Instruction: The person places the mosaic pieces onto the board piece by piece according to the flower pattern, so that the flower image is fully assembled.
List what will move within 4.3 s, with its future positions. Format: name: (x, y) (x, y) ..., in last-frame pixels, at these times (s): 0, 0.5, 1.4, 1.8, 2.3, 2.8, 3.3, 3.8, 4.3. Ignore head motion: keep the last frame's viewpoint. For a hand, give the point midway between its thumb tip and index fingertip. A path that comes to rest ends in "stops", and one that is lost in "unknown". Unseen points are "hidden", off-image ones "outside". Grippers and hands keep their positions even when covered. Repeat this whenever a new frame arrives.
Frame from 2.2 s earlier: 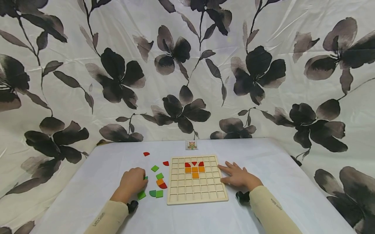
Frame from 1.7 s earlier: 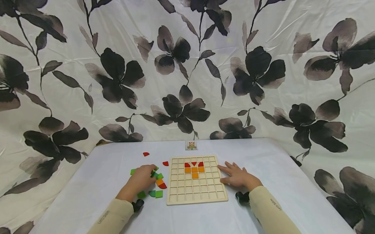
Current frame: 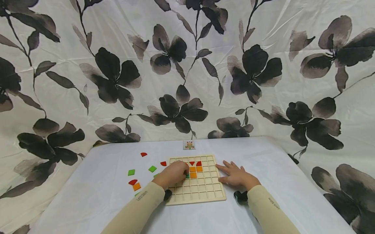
dark green quarter-circle tile: (151, 194) (151, 194) (151, 194) (151, 193) (170, 183) (195, 173) (202, 172) stops
left hand: (181, 175) (175, 173) (148, 193) (148, 193) (166, 183) (190, 171) (196, 171) (194, 173) (191, 171)

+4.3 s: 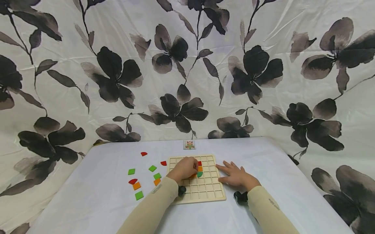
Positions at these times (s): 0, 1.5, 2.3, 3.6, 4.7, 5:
light green square tile: (157, 176) (157, 176) (162, 174) (194, 181) stops
left hand: (191, 171) (152, 175) (157, 174) (189, 182) (157, 182) (158, 186)

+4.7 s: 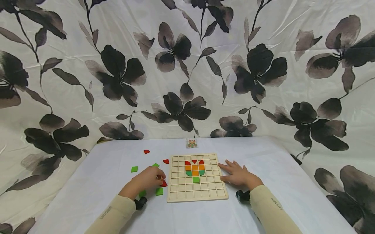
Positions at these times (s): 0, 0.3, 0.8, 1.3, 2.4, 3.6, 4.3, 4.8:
red quarter-circle tile: (164, 184) (164, 183) (166, 182) (175, 177) (189, 180) stops
red quarter-circle tile: (135, 178) (135, 178) (135, 178) (135, 178) (135, 178) hidden (135, 178) (157, 171)
left hand: (160, 180) (160, 184) (162, 182) (169, 177) (187, 177) (150, 171) (132, 176) (154, 168)

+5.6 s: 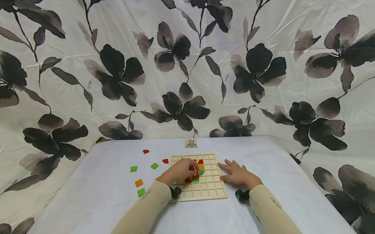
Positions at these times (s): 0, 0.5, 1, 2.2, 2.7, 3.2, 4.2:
red quarter-circle tile: (196, 175) (203, 178) stops
light green square tile: (155, 166) (155, 166) (155, 166) hidden (159, 165) (174, 174) (181, 180)
left hand: (192, 172) (199, 175) (199, 179) (150, 164) (155, 166) (171, 175) (177, 181)

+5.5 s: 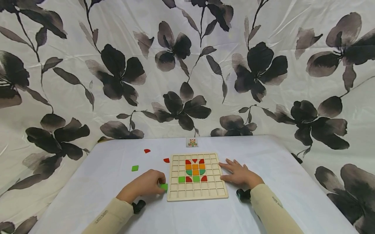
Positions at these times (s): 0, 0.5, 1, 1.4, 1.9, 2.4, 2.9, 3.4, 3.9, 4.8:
light green square tile: (164, 187) (188, 179) (206, 176) (211, 176) stops
light green square tile: (142, 191) (142, 191) (142, 191) (142, 191) (142, 191) (142, 191) (142, 191) (142, 191) (143, 191) (165, 183)
left hand: (160, 187) (184, 180) (201, 177) (206, 177) (206, 180) (199, 176) (176, 178) (149, 186) (139, 191) (162, 185)

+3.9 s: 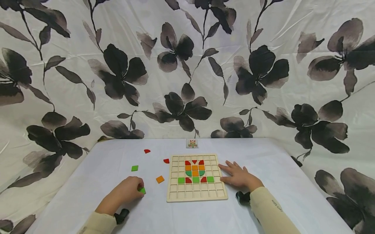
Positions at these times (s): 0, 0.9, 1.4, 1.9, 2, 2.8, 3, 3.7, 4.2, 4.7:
light green square tile: (142, 191) (165, 184) (187, 185) (196, 184) stops
orange square tile: (160, 179) (160, 179) (160, 179) (160, 179) (160, 179) (160, 179) (160, 179) (160, 179) (161, 178) (179, 181)
left hand: (139, 191) (162, 185) (184, 185) (192, 185) (192, 185) (190, 188) (184, 182) (155, 179) (157, 179) (175, 182)

